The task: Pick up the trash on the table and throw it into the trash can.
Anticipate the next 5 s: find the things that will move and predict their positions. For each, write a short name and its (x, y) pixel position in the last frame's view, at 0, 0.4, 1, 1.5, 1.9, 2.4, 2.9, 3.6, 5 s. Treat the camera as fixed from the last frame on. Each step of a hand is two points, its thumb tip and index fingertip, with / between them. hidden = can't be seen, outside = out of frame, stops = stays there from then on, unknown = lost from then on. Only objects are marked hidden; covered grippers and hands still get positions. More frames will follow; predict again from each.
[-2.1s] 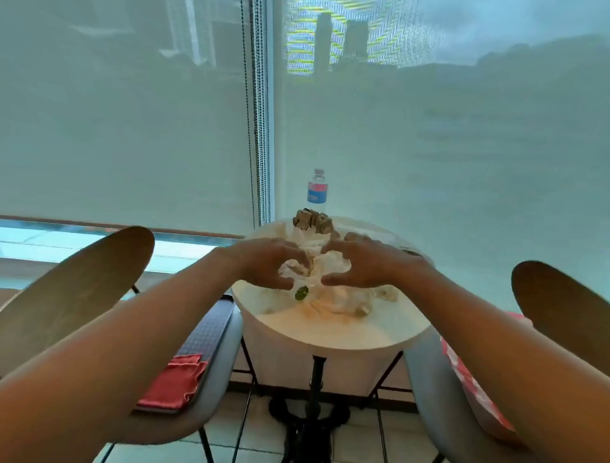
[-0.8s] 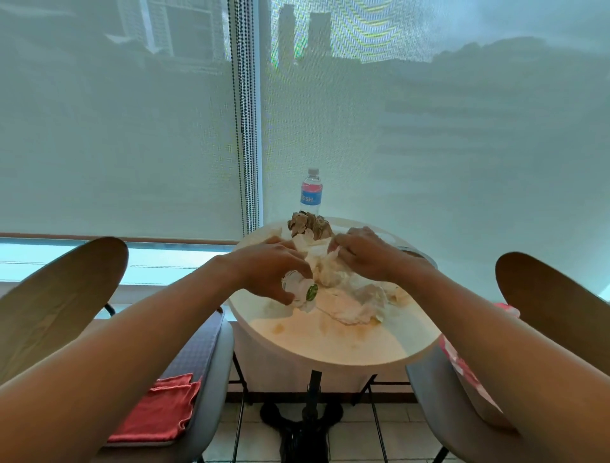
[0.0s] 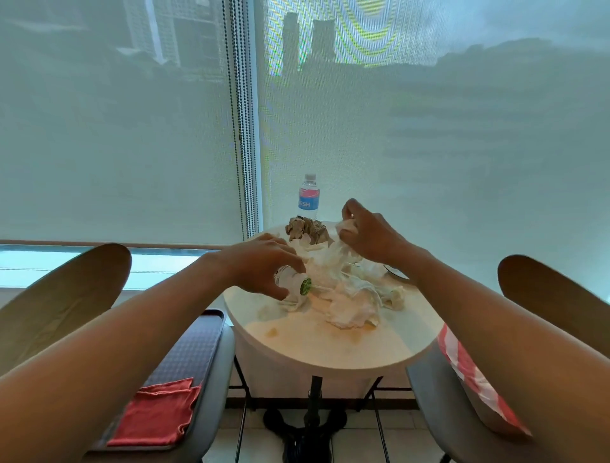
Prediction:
small white cup with green label: (295, 283) (290, 281) (286, 287) (283, 283) (293, 273) (301, 265) (313, 236) (394, 243) (506, 349)
crumpled white tissue: (344, 232) (340, 230) (321, 267) (325, 234) (325, 230) (350, 229) (365, 230) (472, 261) (539, 360)
left hand: (294, 291)/(307, 269) (287, 288)/(303, 267) (282, 292)/(297, 271) (279, 289)/(294, 270) (289, 282)/(303, 259) (298, 274)/(309, 249) (313, 245)/(316, 218) (401, 252)/(396, 227) (531, 335)/(532, 335)
right hand: (342, 230)/(346, 223) (344, 242)/(348, 237) (323, 281)/(323, 267) (328, 240)/(329, 238) (319, 226)/(340, 242) (341, 237)/(346, 227) (365, 234)/(364, 239) (467, 234)/(458, 244) (539, 356)/(536, 337)

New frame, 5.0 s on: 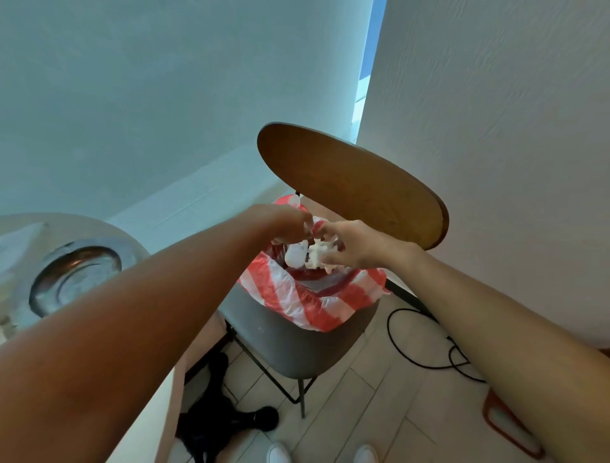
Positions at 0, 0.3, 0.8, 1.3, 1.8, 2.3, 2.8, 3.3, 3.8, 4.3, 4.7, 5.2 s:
small white cup with green label: (296, 254) (297, 278) (297, 278) hidden hidden hidden hidden hidden hidden hidden hidden hidden
crumpled white tissue: (323, 254) (319, 286) stops
large crumpled white napkin: outside outside outside outside outside outside outside outside outside outside outside (65, 348)
left hand: (308, 233)/(310, 227) (304, 229)/(304, 225) (290, 224)/(283, 207) (239, 293)/(214, 257) outside outside outside outside outside outside outside unknown
right hand: (321, 258)/(312, 234) (324, 248)/(317, 234) (310, 231)/(305, 207) (259, 270)/(237, 221) (49, 435)/(16, 354) outside outside outside outside outside outside outside

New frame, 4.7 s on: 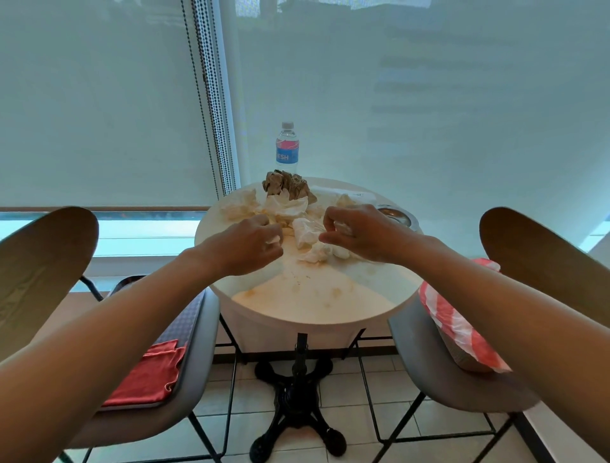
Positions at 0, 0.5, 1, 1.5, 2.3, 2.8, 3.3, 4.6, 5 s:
small crumpled white napkin: (274, 240) (323, 215) (430, 230) (452, 264) (476, 300) (477, 308) (477, 308) hidden hidden
large crumpled white napkin: (341, 228) (407, 230) (466, 231) (534, 292) (489, 334) (491, 325) stops
left hand: (281, 246)/(279, 244) (326, 213)/(314, 225) (438, 227)/(435, 231) (504, 262)/(509, 262) (510, 289)/(512, 282) (517, 272)/(520, 264) (505, 255)/(498, 237) (300, 239)/(296, 215) (301, 234)/(296, 209)
right hand: (321, 237)/(334, 234) (372, 212)/(372, 225) (468, 238)/(466, 231) (551, 273)/(539, 280) (521, 305)/(513, 290) (530, 288)/(521, 275) (527, 260)/(509, 242) (337, 239)/(331, 218) (315, 229)/(316, 221)

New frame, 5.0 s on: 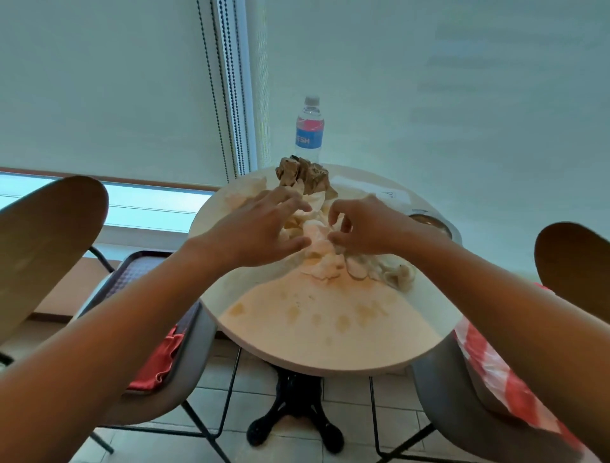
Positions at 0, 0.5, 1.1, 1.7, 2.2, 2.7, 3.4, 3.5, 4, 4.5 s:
loose off-white tissue: (311, 203) (310, 206) (304, 201) (296, 186) (300, 171) (366, 194) (589, 288) (593, 299) (568, 316) (546, 342)
wooden chopsticks: (356, 254) (357, 243) (361, 239) (364, 244) (368, 242) (427, 254) outside outside (601, 360) (554, 365)
left hand: (309, 242)/(308, 209) (329, 234)/(316, 188) (304, 214)/(305, 194) (287, 183)/(285, 181) (293, 167)/(294, 152) (349, 184)/(344, 202) (565, 275)/(569, 268) (567, 288)/(565, 280) (550, 311)/(541, 306) (563, 318)/(550, 307)
right hand: (329, 235)/(331, 225) (336, 231)/(334, 222) (346, 233)/(345, 225) (349, 234)/(348, 225) (354, 231)/(353, 223) (412, 241)/(408, 234) outside outside (584, 347)/(588, 344) (563, 338)/(563, 332)

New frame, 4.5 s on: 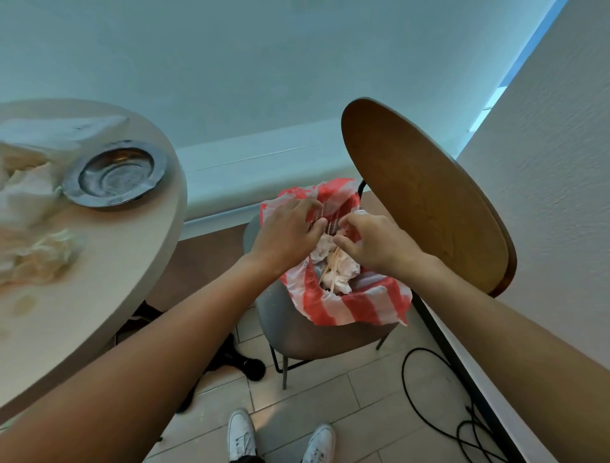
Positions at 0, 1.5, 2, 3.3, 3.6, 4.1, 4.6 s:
wadded white tissue: outside outside outside outside outside outside (199, 238)
crumpled white paper napkin: (27, 195) (27, 195) (27, 195) outside outside outside (294, 200)
left hand: (325, 220)/(321, 209) outside outside outside outside outside (224, 247)/(222, 210)
right hand: (333, 238)/(340, 229) outside outside outside outside outside (287, 197)/(296, 193)

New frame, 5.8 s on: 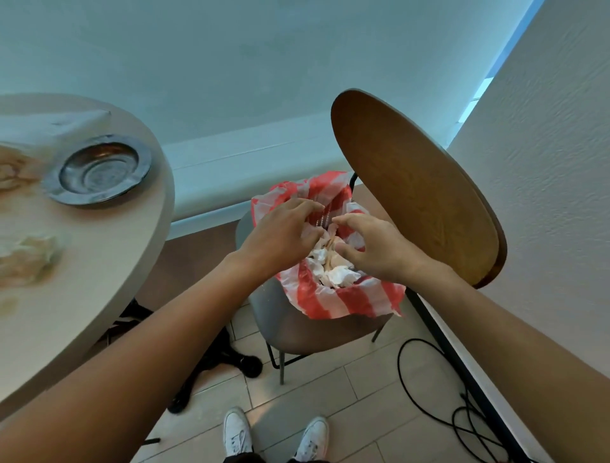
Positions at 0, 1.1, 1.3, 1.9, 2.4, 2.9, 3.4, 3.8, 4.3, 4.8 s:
small stained tissue wad: (26, 261) (26, 261) (26, 261) outside outside outside outside outside outside (157, 215)
left hand: (323, 228)/(322, 207) outside outside outside outside outside outside outside outside outside
right hand: (334, 244)/(333, 216) outside outside outside outside outside outside outside outside (88, 242)/(76, 236)

